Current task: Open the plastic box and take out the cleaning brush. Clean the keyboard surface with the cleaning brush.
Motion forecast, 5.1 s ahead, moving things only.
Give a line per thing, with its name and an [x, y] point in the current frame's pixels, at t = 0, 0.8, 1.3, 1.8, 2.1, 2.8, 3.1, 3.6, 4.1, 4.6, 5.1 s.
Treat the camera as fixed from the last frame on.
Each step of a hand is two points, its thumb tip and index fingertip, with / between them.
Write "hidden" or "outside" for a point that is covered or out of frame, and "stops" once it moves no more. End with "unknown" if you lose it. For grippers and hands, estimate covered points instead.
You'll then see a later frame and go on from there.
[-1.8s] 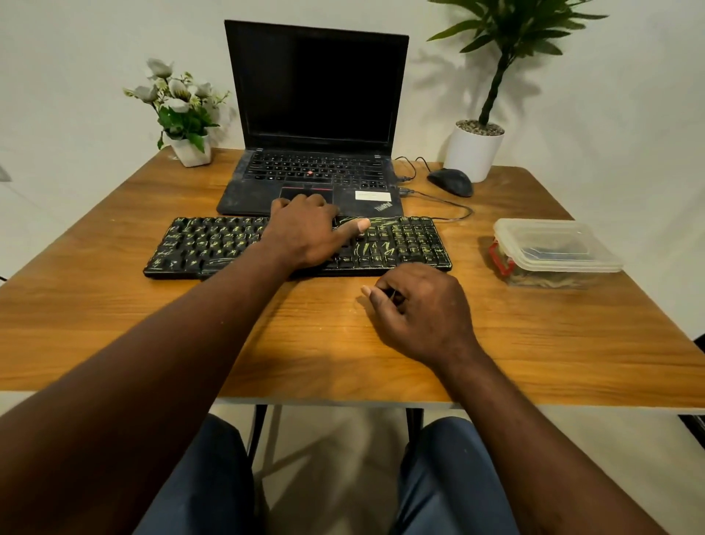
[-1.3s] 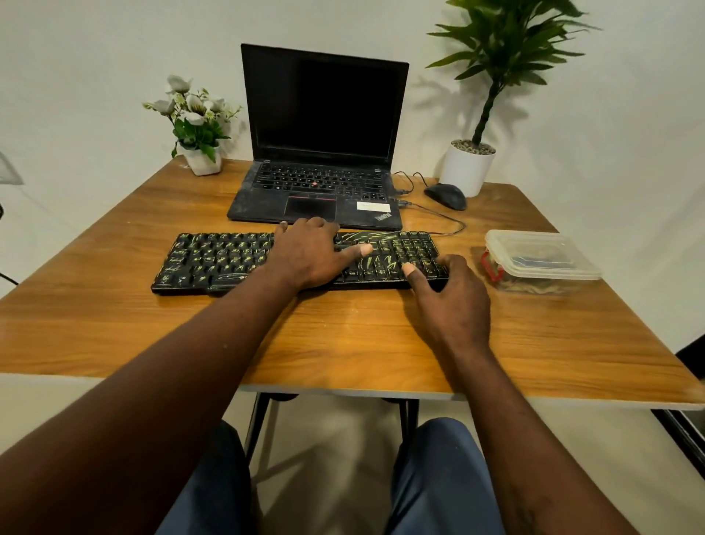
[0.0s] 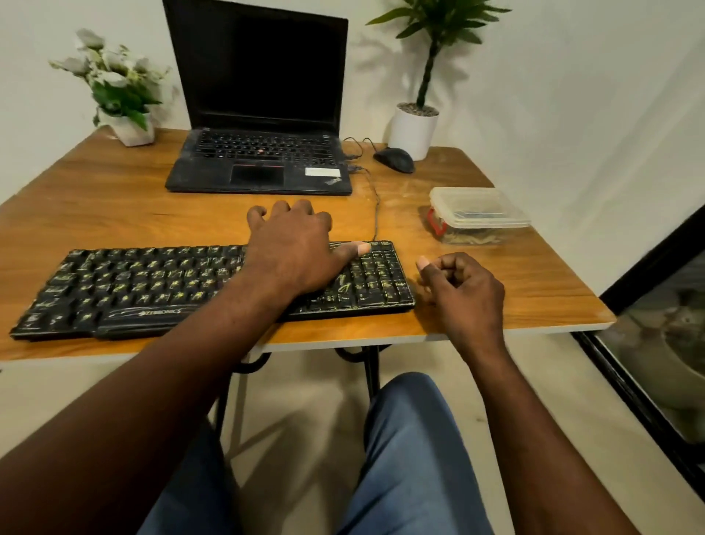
black keyboard with yellow-green markings: [222, 286] [237, 286] stops
clear plastic box with red latch: [474, 226] [478, 228] [456, 243] [455, 243] [458, 241] [452, 234] [453, 232] [458, 235] [456, 234] [461, 231] [461, 231]
translucent plastic box lid: [477, 206] [481, 205] [462, 218] [459, 215] [467, 206] [431, 184] [423, 185] [447, 193] stops
black cleaning brush: hidden hidden hidden hidden [449, 230] [449, 230] [449, 230] [458, 229] [459, 212] [458, 201] [399, 213]
left hand: [367, 244]/[324, 229] [487, 233]/[447, 188] [462, 249]/[428, 195] [465, 243]/[427, 190] [475, 220]/[424, 206] [429, 165]/[402, 178] [414, 190]/[378, 170] [449, 230]/[429, 223] [459, 216]/[433, 205] [449, 223]/[424, 182] [389, 252]/[366, 197]
right hand: [422, 257]/[428, 271] [504, 217]/[525, 208] [477, 233]/[494, 215] [478, 234]/[494, 211] [478, 237]/[498, 213] [477, 234]/[502, 209] [477, 231]/[502, 209] [475, 232]/[503, 210] [476, 231]/[503, 210] [481, 226]/[497, 218] [377, 225]/[413, 187]

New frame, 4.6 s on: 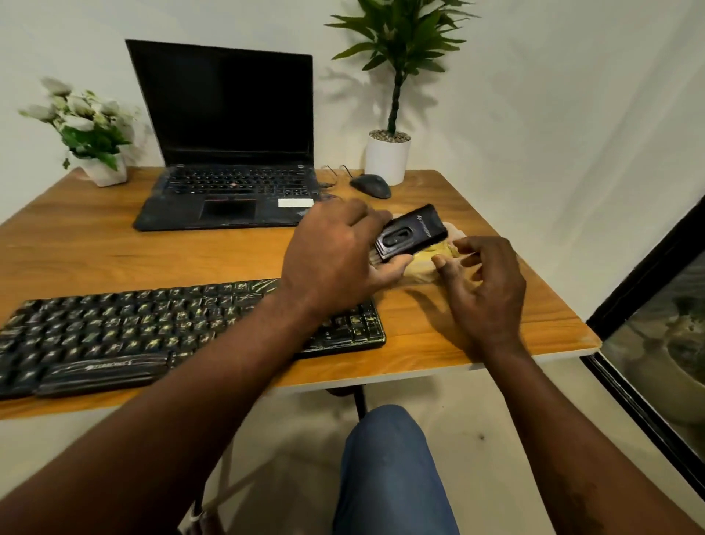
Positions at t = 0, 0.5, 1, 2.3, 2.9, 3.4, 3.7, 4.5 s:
black keyboard with yellow-green markings: [196, 331] [196, 331] [196, 331] [266, 319] [256, 322] [251, 319] stops
black cleaning brush: [410, 233] [343, 251] [249, 266] outside outside outside outside outside
left hand: [405, 254]/[379, 212] [340, 291]/[315, 234] [255, 309]/[224, 260] outside/[4, 305] outside outside outside outside
right hand: [442, 254]/[460, 244] [325, 263]/[364, 220] [245, 285]/[281, 225] outside outside outside outside outside

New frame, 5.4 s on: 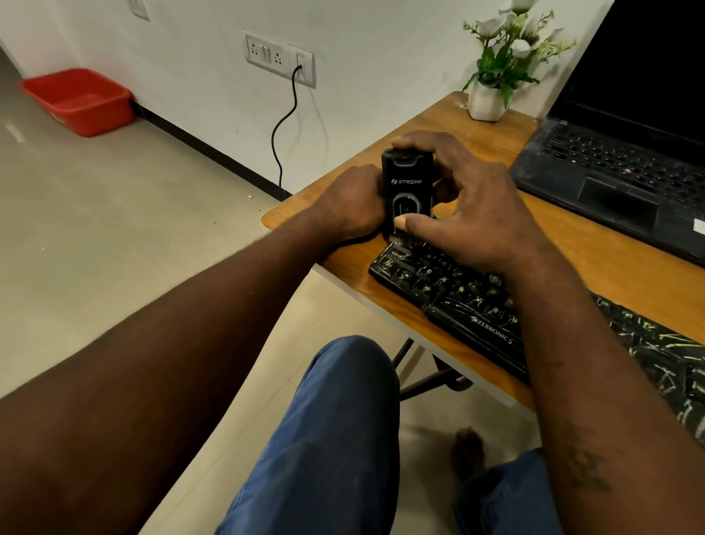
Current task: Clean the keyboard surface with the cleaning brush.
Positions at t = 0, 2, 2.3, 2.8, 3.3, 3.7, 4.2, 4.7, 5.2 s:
black keyboard with yellow-green markings: [551, 325] [575, 344] [589, 358] [586, 347] [578, 350] [586, 359] [587, 360] [584, 355] [582, 351]
black cleaning brush: [408, 194] [393, 216] [429, 242] [403, 238] [394, 250] [449, 274] [442, 265] [428, 229] [398, 228]
left hand: [406, 200]/[393, 202] [389, 200]/[386, 196] [403, 201]/[396, 211] [390, 237]/[396, 242] [390, 244]/[392, 246] [397, 240]/[415, 231] [395, 242]/[406, 241] [386, 245]/[403, 250] [368, 230]/[388, 240]
right hand: [401, 218]/[403, 135] [384, 243]/[394, 151] [420, 266]/[420, 171] [391, 266]/[409, 171] [386, 276]/[392, 185] [438, 301]/[446, 205] [426, 295]/[436, 203] [411, 254]/[442, 170] [390, 252]/[402, 165]

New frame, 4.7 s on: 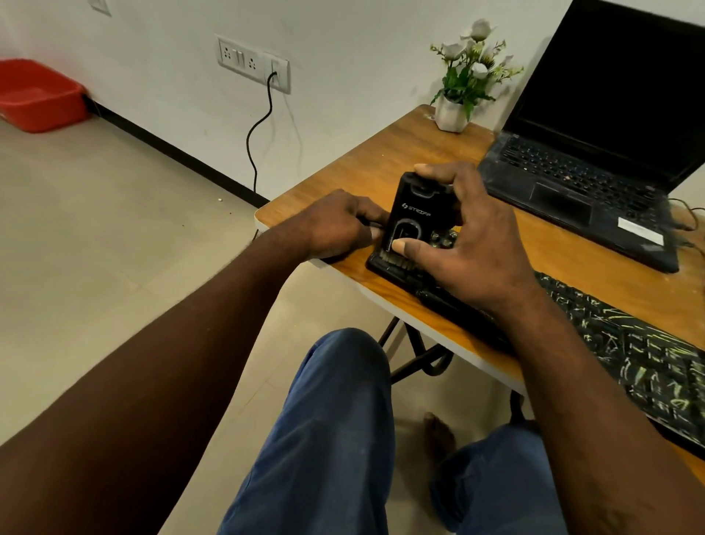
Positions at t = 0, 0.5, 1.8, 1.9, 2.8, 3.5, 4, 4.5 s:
black keyboard with yellow-green markings: [540, 322] [538, 319] [541, 322] [540, 319] [537, 303] stops
black cleaning brush: [414, 221] [388, 220] [446, 184] [445, 178] [420, 179] [424, 174] [407, 186] [425, 176]
left hand: [374, 237]/[391, 241] [356, 224]/[377, 232] [388, 228]/[394, 207] [388, 226]/[394, 208] [389, 221]/[380, 237] [387, 221]/[381, 237] [389, 222]/[384, 235] [389, 222]/[379, 240]
right hand: [400, 242]/[425, 171] [381, 241]/[391, 165] [430, 206]/[451, 139] [430, 199]/[458, 130] [410, 198]/[429, 138] [413, 190]/[437, 140] [401, 204]/[417, 154] [415, 192]/[436, 152]

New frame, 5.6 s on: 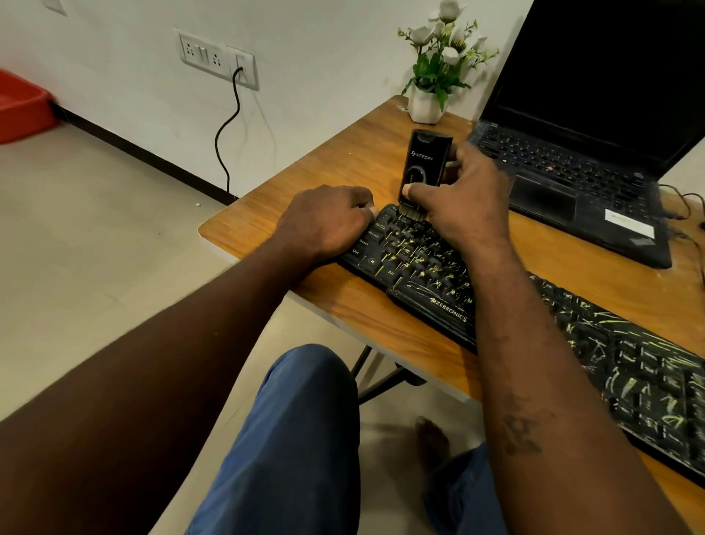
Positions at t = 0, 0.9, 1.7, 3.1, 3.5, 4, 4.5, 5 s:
black cleaning brush: [423, 171] [418, 173] [410, 176] [409, 181] [402, 191] [410, 183] stops
right hand: [407, 182]/[437, 146] [404, 186]/[423, 156] [398, 190]/[415, 160] [394, 195]/[407, 172] [391, 205]/[402, 176] [394, 199]/[409, 170] [398, 197]/[414, 164] [396, 199]/[410, 161]

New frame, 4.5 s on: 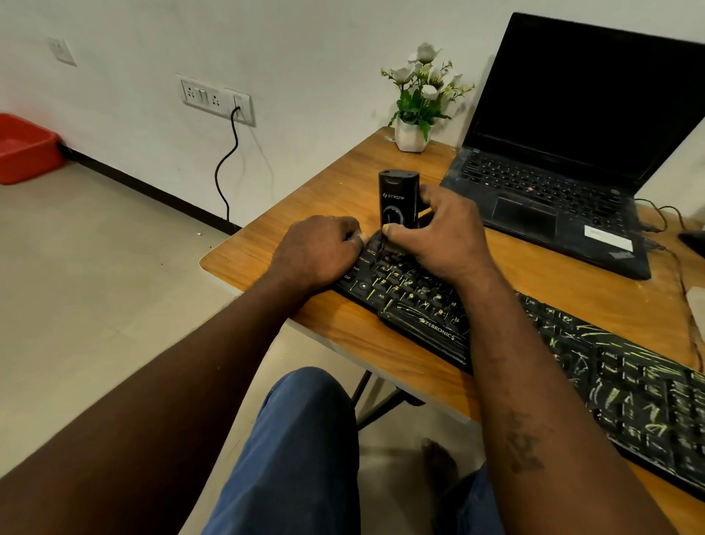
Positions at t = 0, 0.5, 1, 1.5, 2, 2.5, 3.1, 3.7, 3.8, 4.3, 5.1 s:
black cleaning brush: [399, 210] [396, 212] [388, 225] [399, 240] [382, 250] [397, 244] [405, 243] [411, 238] [404, 252] [409, 245] [406, 240]
right hand: [384, 224]/[398, 194] [383, 227]/[395, 191] [380, 242]/[383, 202] [392, 256]/[395, 213] [375, 264]/[376, 222] [387, 261]/[390, 217] [394, 261]/[398, 215] [396, 257]/[405, 214] [393, 269]/[396, 221] [395, 261]/[402, 215] [394, 257]/[403, 214]

